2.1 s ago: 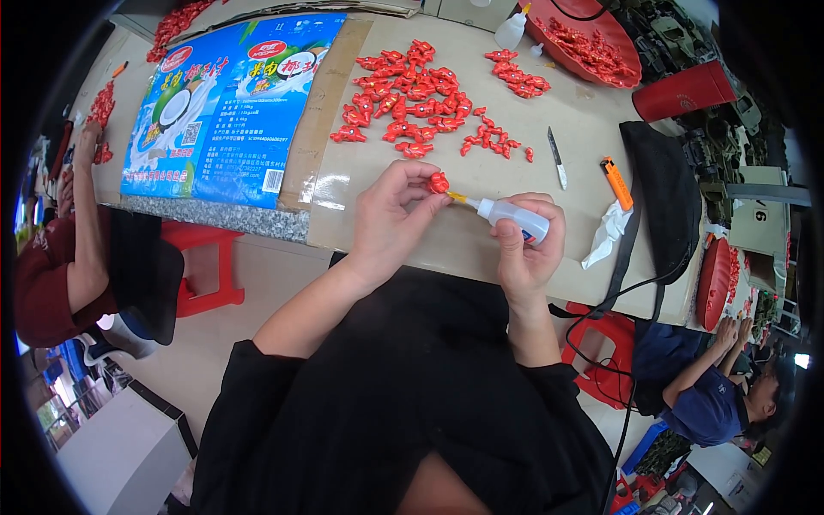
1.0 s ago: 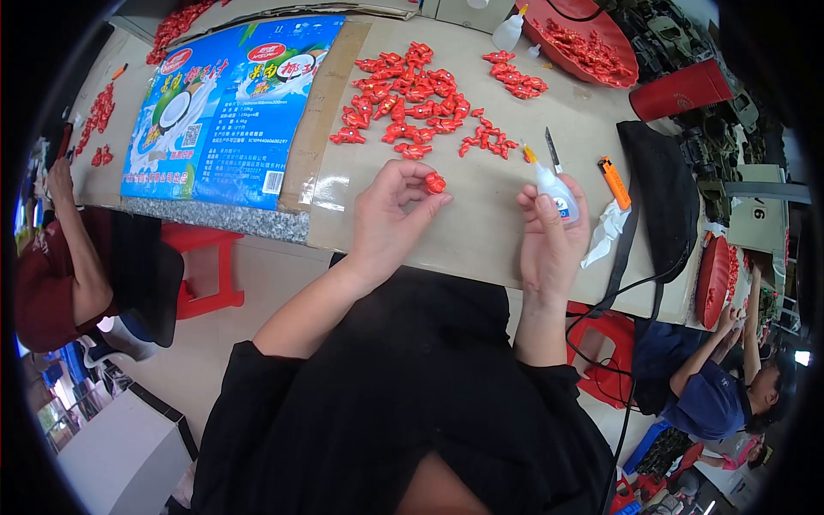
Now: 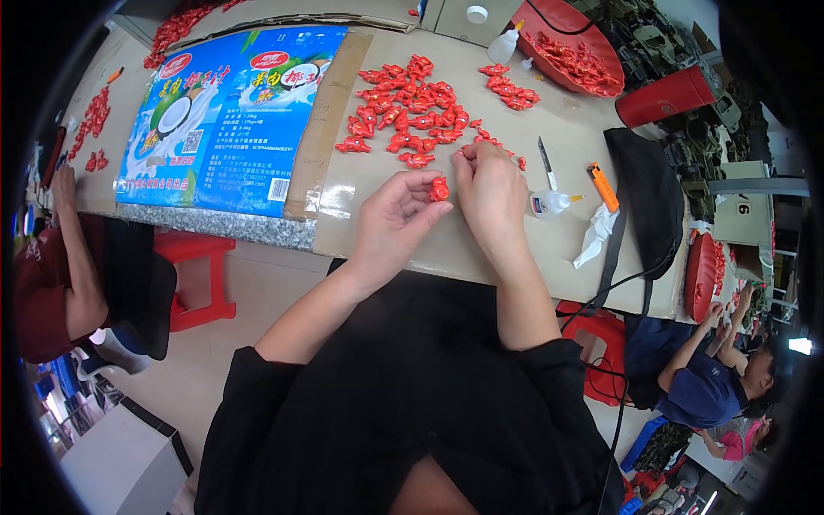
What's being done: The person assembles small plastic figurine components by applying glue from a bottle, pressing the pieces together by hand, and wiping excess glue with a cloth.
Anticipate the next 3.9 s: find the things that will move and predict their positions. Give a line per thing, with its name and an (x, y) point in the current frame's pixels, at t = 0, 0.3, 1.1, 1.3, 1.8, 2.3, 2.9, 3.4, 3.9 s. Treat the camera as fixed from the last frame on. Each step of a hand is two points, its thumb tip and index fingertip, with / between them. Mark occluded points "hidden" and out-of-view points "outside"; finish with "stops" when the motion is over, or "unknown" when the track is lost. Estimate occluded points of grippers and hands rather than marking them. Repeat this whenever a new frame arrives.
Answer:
red plastic figurine body: (439, 189) (444, 187) (455, 221) (456, 223) (455, 224) (452, 221) (451, 216) stops
small red plastic figurine part: (471, 174) (476, 183) (471, 223) (469, 225) (467, 226) (461, 224) stops
left hand: (448, 209)/(442, 178) (445, 203)/(439, 172) (441, 220)/(460, 211) (443, 220)/(460, 214) (442, 224)/(459, 215) (446, 224)/(462, 210) stops
right hand: (466, 158)/(478, 160) (481, 187)/(484, 181) (481, 230)/(479, 221) (477, 230)/(474, 224) (474, 233)/(472, 227) (465, 232)/(464, 224) stops

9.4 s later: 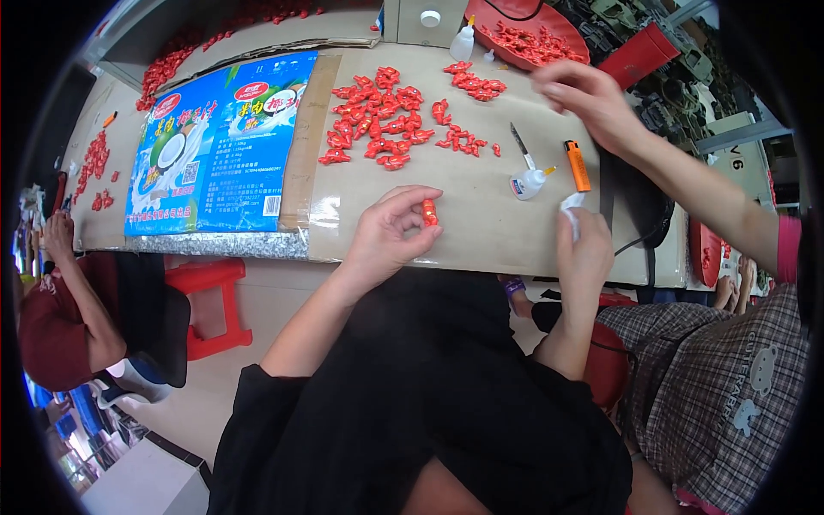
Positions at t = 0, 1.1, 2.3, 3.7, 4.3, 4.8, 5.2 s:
red plastic figurine body: (430, 212) (428, 212) (429, 214) (405, 206) (412, 205) (421, 216) (436, 218)
white wiping cloth: (572, 211) (464, 208) (461, 225) (443, 221) (493, 241) (593, 207) (593, 207)
left hand: (441, 231)/(445, 196) (439, 231)/(440, 192) (439, 234)/(441, 197) (409, 224)/(412, 193) (421, 223)/(418, 188) (432, 233)/(425, 204) (431, 232)/(438, 212)
right hand: (564, 222)/(569, 219) (465, 214)/(460, 196) (469, 216)/(467, 206) (429, 213)/(424, 219) (481, 217)/(474, 214) (600, 211)/(615, 201) (447, 232)/(446, 212)

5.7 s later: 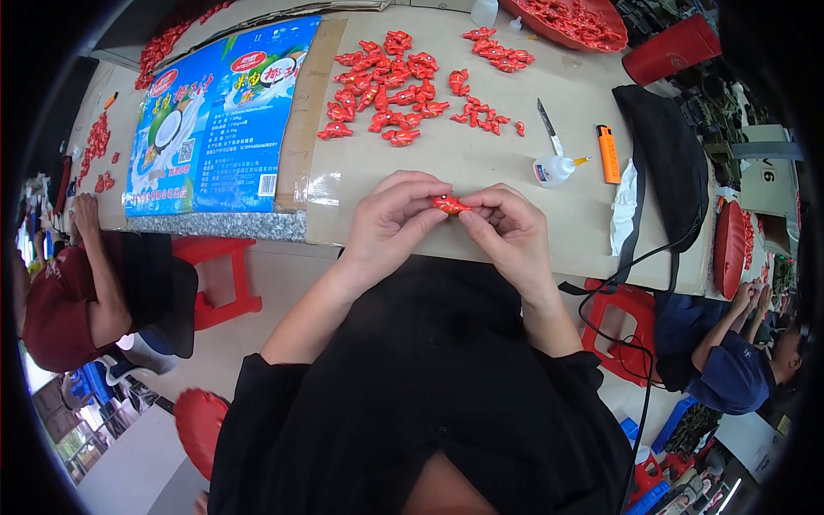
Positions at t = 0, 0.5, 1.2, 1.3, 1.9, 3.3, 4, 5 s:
red plastic figurine body: (448, 203) (450, 205) (446, 206) (445, 204) (444, 203) (454, 201) (486, 107) (391, 127)
left hand: (441, 214)/(451, 194) (443, 216)/(451, 193) (445, 218)/(453, 198) (444, 217)/(453, 197) (442, 217)/(449, 195) (445, 216)/(451, 195) (483, 117)/(485, 104) (425, 164)/(431, 151)
right hand: (467, 216)/(464, 203) (466, 217)/(464, 206) (464, 218)/(465, 210) (463, 217)/(464, 210) (460, 217)/(459, 211) (464, 213)/(465, 199) (563, 197)/(580, 185) (560, 195)/(570, 182)

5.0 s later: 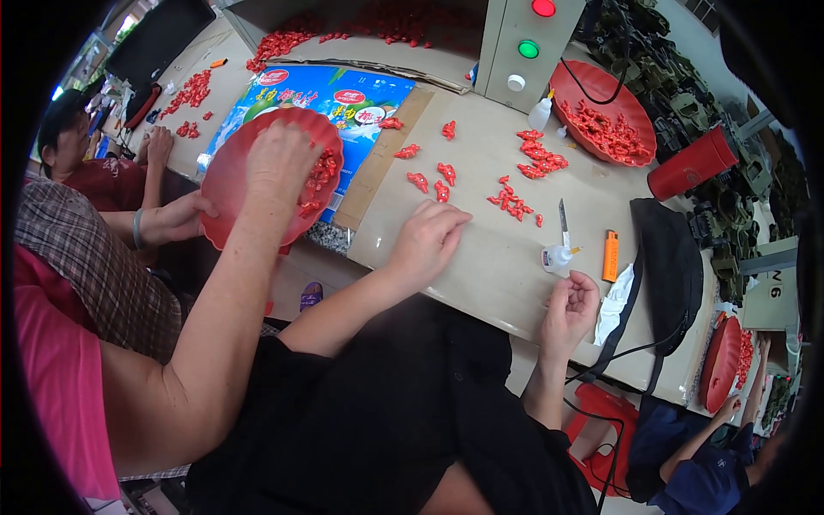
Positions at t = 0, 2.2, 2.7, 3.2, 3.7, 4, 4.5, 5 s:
left hand: (459, 230)/(467, 220) (447, 205)/(452, 189) (456, 218)/(462, 206) (456, 210)/(464, 194) (438, 179)/(443, 165) (401, 150)/(410, 140) (395, 146)/(404, 135) (423, 178)/(432, 166)

